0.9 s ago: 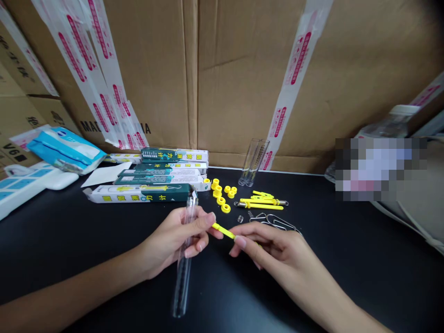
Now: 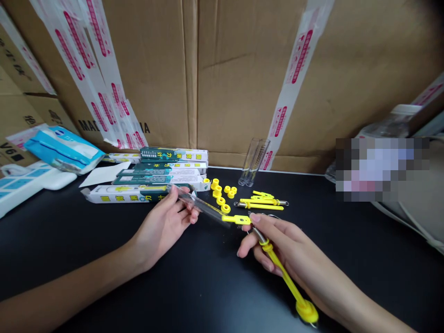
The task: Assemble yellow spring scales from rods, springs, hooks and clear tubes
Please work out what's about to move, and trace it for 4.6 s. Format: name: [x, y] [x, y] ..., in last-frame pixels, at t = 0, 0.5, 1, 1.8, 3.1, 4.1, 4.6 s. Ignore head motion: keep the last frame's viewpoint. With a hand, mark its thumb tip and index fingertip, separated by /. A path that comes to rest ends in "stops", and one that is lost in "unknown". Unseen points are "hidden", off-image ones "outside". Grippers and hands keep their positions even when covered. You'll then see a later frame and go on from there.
yellow rod with spring and hook: [269, 251] [268, 243] [263, 254] [252, 248] [237, 234] [210, 211] [197, 207]
left hand: [177, 188]/[188, 191] [172, 190]/[180, 190] [174, 188]/[185, 189] [186, 186]/[191, 193] [191, 191]/[194, 193] [178, 182]/[181, 190] [188, 186]/[187, 193]
right hand: [245, 211]/[241, 232] [246, 211]/[237, 223] [238, 225]/[239, 225] [237, 235]/[239, 217] [243, 232]/[246, 213] [243, 232]/[242, 229] [231, 247]/[231, 236]

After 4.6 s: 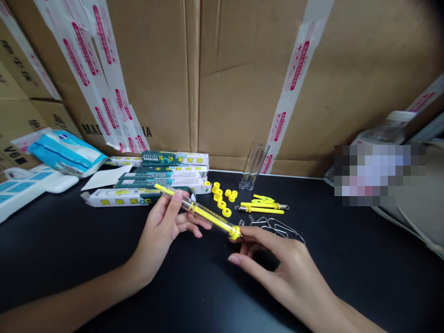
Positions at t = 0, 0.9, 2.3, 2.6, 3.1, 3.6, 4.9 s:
clear plastic tube: [202, 214] [206, 231] [201, 225] [203, 234] [210, 235] [208, 226] [211, 222]
yellow rod with spring and hook: [199, 211] [202, 227] [198, 221] [203, 234] [209, 229] [205, 222] [207, 222]
left hand: [191, 190]/[189, 197] [196, 200]/[195, 210] [206, 199]/[173, 170] [211, 203]/[188, 177] [217, 206]/[214, 206] [208, 202]/[209, 206] [204, 224]/[210, 219]
right hand: [232, 251]/[232, 240] [235, 261]/[239, 276] [217, 274]/[225, 272] [210, 305]/[222, 286] [217, 279]/[226, 275] [223, 259]/[232, 271] [252, 232]/[248, 214]

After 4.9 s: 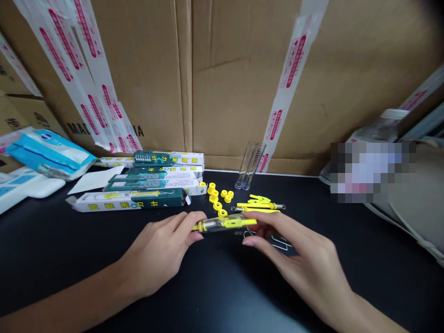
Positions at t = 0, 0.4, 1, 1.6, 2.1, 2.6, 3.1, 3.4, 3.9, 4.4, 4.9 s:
clear plastic tube: [206, 226] [208, 226] [210, 228] [214, 218] [215, 222] [214, 225] [208, 218] [207, 217] [205, 214] [188, 194] [184, 192]
yellow rod with spring and hook: [203, 226] [201, 228] [204, 226] [201, 220] [203, 223] [203, 226] [199, 220] [199, 219] [196, 217] [183, 202] [182, 202]
left hand: [199, 229]/[206, 223] [196, 228]/[202, 226] [201, 228]/[203, 217] [200, 224]/[199, 219] [203, 230]/[203, 222] [204, 233]/[204, 224] [199, 224]/[201, 218] [197, 222]/[198, 219] [195, 220]/[196, 219] [184, 200]/[191, 205] [185, 202]/[195, 205]
right hand: [249, 236]/[245, 218] [254, 234]/[237, 207] [245, 235]/[243, 241] [265, 217]/[260, 214] [257, 221]/[253, 216] [255, 226]/[250, 223] [258, 235]/[243, 205] [258, 231]/[251, 204] [260, 231]/[250, 202] [266, 213]/[254, 206] [235, 231]/[232, 219]

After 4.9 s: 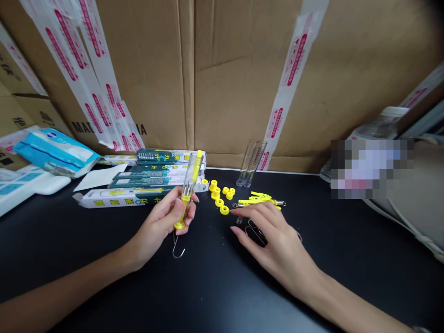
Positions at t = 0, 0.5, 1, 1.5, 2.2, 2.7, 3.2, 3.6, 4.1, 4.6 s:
clear plastic tube: [188, 188] [194, 193] [203, 206] [212, 214] [211, 215] [211, 218] [211, 220] [209, 227] stops
yellow rod with spring and hook: [186, 197] [191, 201] [196, 210] [201, 216] [201, 217] [202, 219] [205, 222] [206, 228] stops
yellow end cap: [216, 194] [215, 192] [263, 193] [257, 207] [249, 209] [245, 213] stops
left hand: [188, 197]/[198, 200] [194, 200]/[202, 205] [193, 211]/[201, 204] [196, 219]/[207, 212] [198, 219]/[207, 212] [194, 221]/[208, 212] [204, 229]/[212, 210] [205, 233]/[213, 216] [201, 238]/[203, 238] [204, 235]/[202, 238]
right hand: [237, 226]/[234, 214] [213, 195]/[219, 194] [259, 196]/[257, 192] [256, 210]/[251, 205] [252, 213]/[250, 202] [247, 218]/[243, 207] [244, 217]/[241, 205] stops

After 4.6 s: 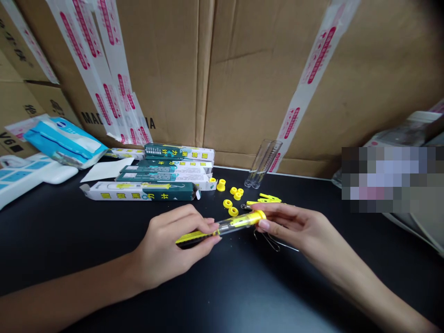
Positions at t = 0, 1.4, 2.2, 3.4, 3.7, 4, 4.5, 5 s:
right hand: [255, 222]/[249, 208] [256, 221]/[252, 210] [259, 218]/[250, 210] [257, 213]/[247, 217] [258, 218]/[248, 212] [259, 215]/[248, 212] [259, 226]/[251, 212] [255, 227]/[247, 219]

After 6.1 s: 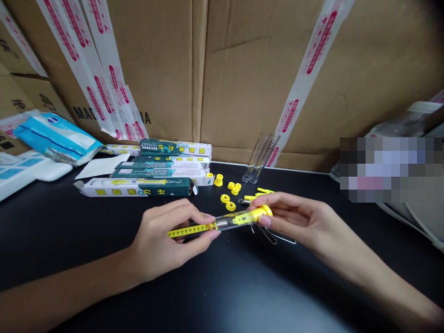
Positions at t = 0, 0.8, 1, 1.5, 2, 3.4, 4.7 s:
left hand: [214, 229]/[213, 231] [212, 231]/[212, 233] [213, 230]/[215, 226] [216, 231]/[220, 223] [215, 230]/[213, 221] [210, 225]/[211, 222] [212, 225]/[209, 233]

